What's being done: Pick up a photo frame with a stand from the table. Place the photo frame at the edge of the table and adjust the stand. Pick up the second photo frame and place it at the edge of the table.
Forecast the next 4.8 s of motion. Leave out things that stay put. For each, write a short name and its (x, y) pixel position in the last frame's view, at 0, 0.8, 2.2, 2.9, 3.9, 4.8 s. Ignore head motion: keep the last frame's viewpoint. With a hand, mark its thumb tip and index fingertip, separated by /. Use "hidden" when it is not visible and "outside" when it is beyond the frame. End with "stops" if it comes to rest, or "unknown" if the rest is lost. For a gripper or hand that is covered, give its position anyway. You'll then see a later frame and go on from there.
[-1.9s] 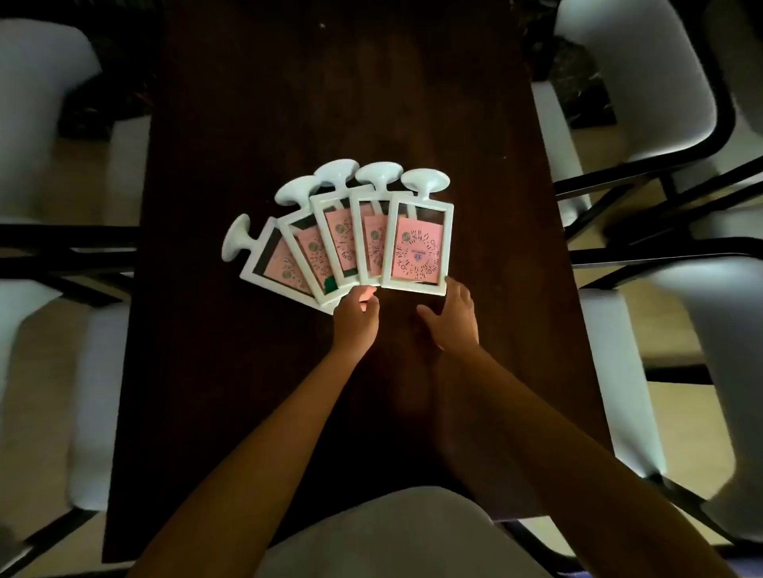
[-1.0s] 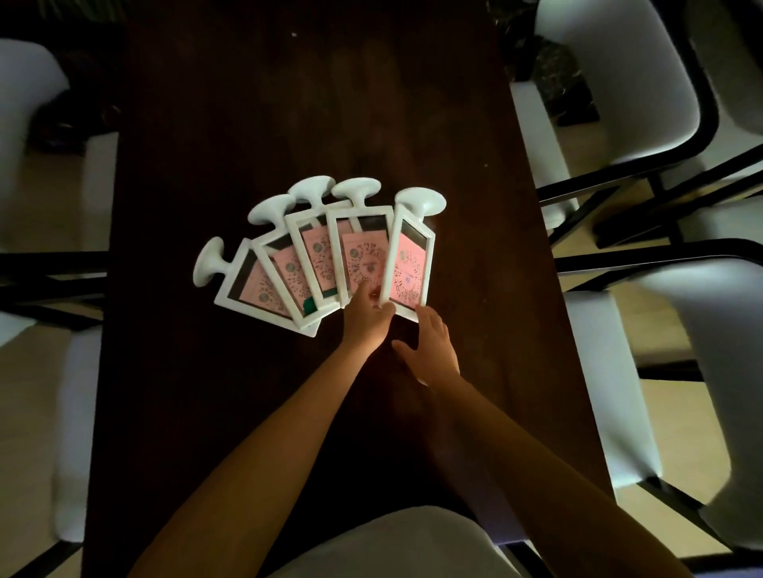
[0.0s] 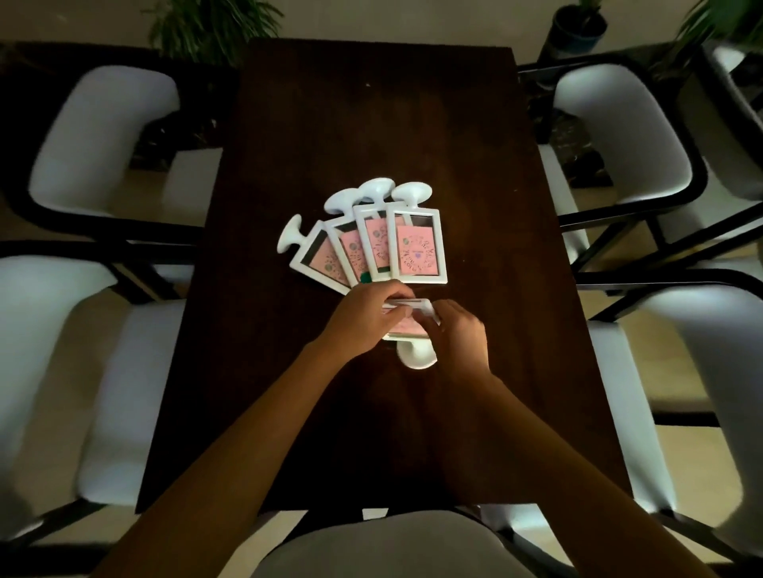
white photo frame with pink card: (409, 322) (269, 397) (129, 486) (122, 483) (134, 485) (134, 485)
left hand: (410, 308)/(413, 293) (241, 383)/(249, 376) (59, 474)/(64, 457) (47, 476)/(51, 459) (54, 410)/(67, 397) (392, 265)/(382, 263)
right hand: (420, 314)/(433, 323) (289, 399)/(294, 399) (133, 499)/(138, 484) (121, 501)/(127, 486) (172, 486)/(179, 417) (426, 288)/(424, 297)

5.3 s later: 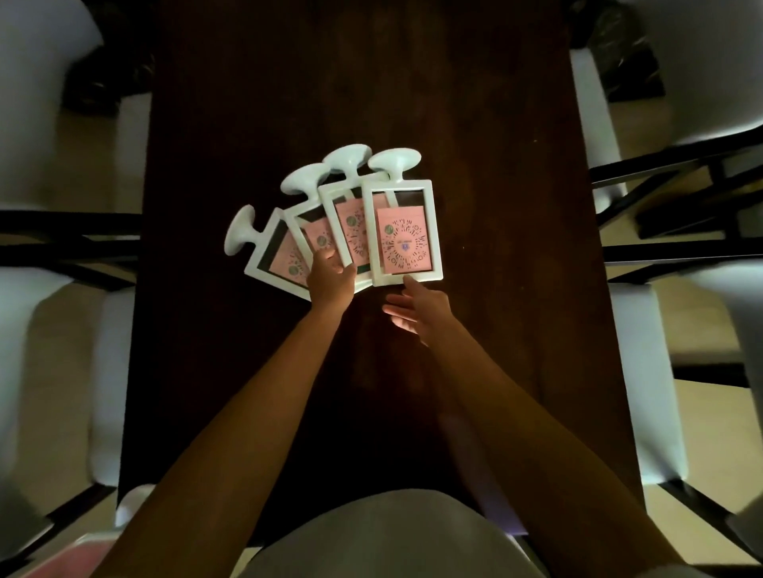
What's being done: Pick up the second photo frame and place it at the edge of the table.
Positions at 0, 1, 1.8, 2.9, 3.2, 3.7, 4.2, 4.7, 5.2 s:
white photo frame with pink card: (403, 232) (433, 222) (275, 300) (131, 516) (130, 522) (75, 544) outside outside outside
white photo frame with pink card: (352, 228) (383, 221) (326, 345) (218, 485) (219, 489) (242, 452) (199, 469) (152, 521) outside
left hand: (355, 263)/(338, 252) (395, 258)/(392, 260) (289, 257)/(303, 181) (128, 477)/(132, 472) (122, 484)/(128, 480) (80, 501)/(107, 480) (18, 529)/(41, 515) outside/(15, 516) outside/(15, 498)
right hand: (402, 278)/(397, 293) (422, 260)/(424, 254) (334, 293)/(338, 275) (183, 478)/(182, 451) (203, 487)/(191, 463) (237, 460)/(219, 438) (194, 479)/(181, 458) (135, 534)/(134, 517) outside

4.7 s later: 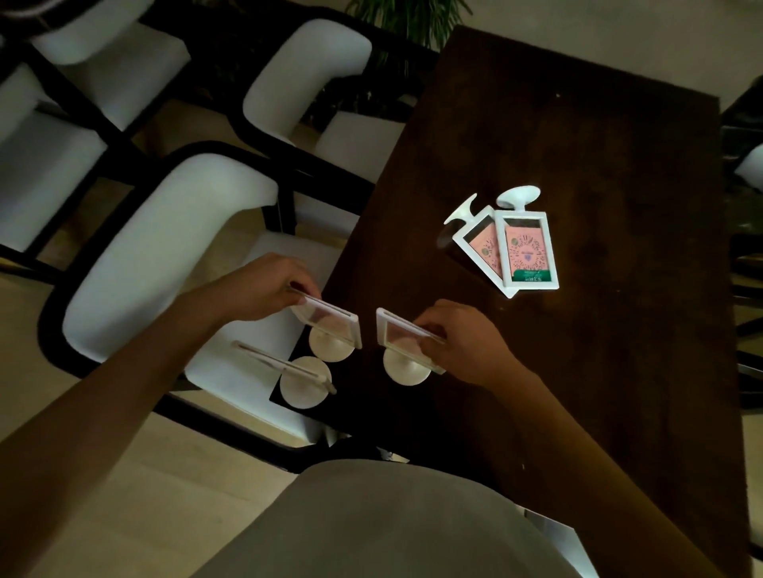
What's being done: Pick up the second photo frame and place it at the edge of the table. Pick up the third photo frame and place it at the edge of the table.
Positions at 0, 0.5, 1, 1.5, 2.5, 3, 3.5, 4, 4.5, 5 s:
white photo frame with pink card: (410, 342) (382, 375) (366, 397) (365, 398) (365, 400) (364, 400) (374, 410) stops
left hand: (305, 298)/(320, 296) (307, 291)/(323, 285) (327, 404)/(339, 367) (334, 395)/(338, 381) (318, 412)/(333, 394) (327, 313)/(342, 289) (338, 303)/(326, 303) (336, 302)/(324, 303) (404, 247)/(397, 251) (512, 238)/(501, 245)
right hand: (418, 336)/(410, 329) (389, 374)/(380, 364) (373, 400)/(364, 387) (371, 401)/(360, 388) (370, 407)/(357, 389) (354, 391)/(356, 380) (382, 368)/(385, 370) (390, 367)/(390, 372) (469, 317)/(462, 324) (553, 289)/(541, 289)

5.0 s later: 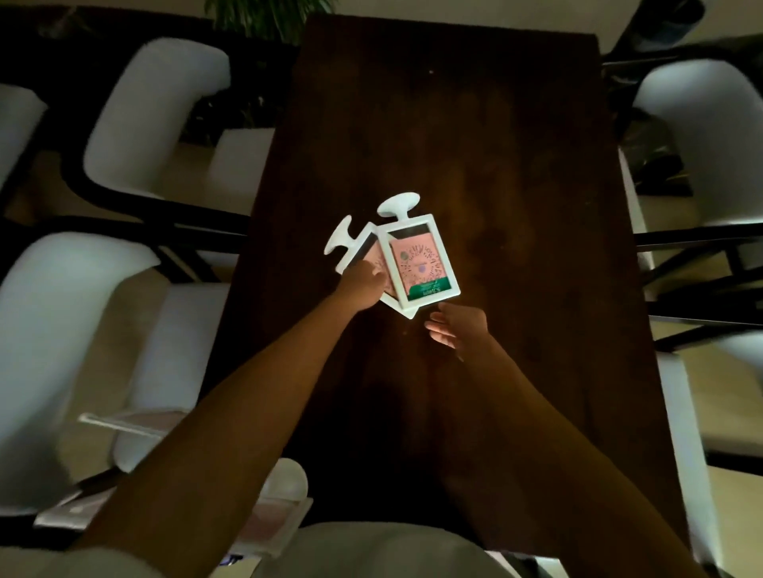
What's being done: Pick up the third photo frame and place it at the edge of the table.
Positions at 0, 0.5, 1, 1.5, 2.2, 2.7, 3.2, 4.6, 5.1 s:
white photo frame with pink and green card: (418, 261) (419, 255) (428, 234) (405, 186) (293, 376) (277, 423) (262, 435) (267, 433) (274, 434)
left hand: (381, 270)/(377, 275) (405, 277)/(387, 271) (416, 266)/(403, 264) (360, 105)/(354, 96) (266, 366)/(279, 359) (249, 415)/(262, 410) (231, 437)/(242, 435) (234, 450)/(240, 442) (271, 402)/(268, 399)
right hand: (441, 310)/(433, 310) (431, 293)/(429, 299) (446, 261)/(451, 260) (447, 186)/(448, 178) (283, 368)/(286, 355) (284, 422)/(283, 404) (260, 446)/(265, 432) (258, 451)/(259, 437) (283, 408)/(289, 386)

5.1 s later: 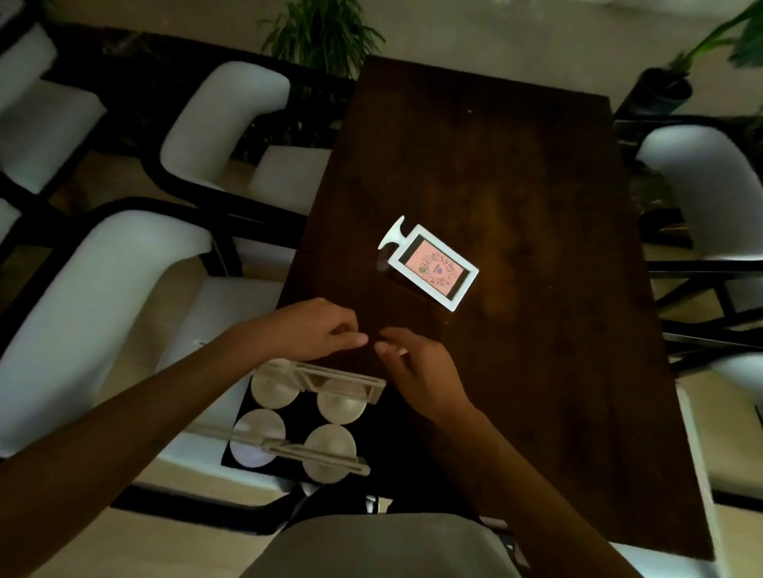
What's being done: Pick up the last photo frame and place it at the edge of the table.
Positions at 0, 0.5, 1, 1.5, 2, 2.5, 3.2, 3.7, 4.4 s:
white photo frame with pink card: (434, 267) (434, 267) (437, 265) (438, 267) (427, 260) (347, 323) (309, 341) stops
left hand: (367, 337)/(356, 341) (430, 260)/(418, 256) (422, 263)/(415, 240) (426, 269)/(411, 242) (428, 237)/(433, 209) (338, 295)/(331, 298) (290, 314)/(289, 315) stops
right hand: (378, 342)/(377, 330) (477, 291)/(471, 294) (469, 281)/(466, 288) (467, 280)/(466, 282) (447, 238)/(443, 239) (352, 302)/(348, 304) (307, 316)/(305, 322) (305, 317)/(305, 324) (303, 318)/(311, 335)

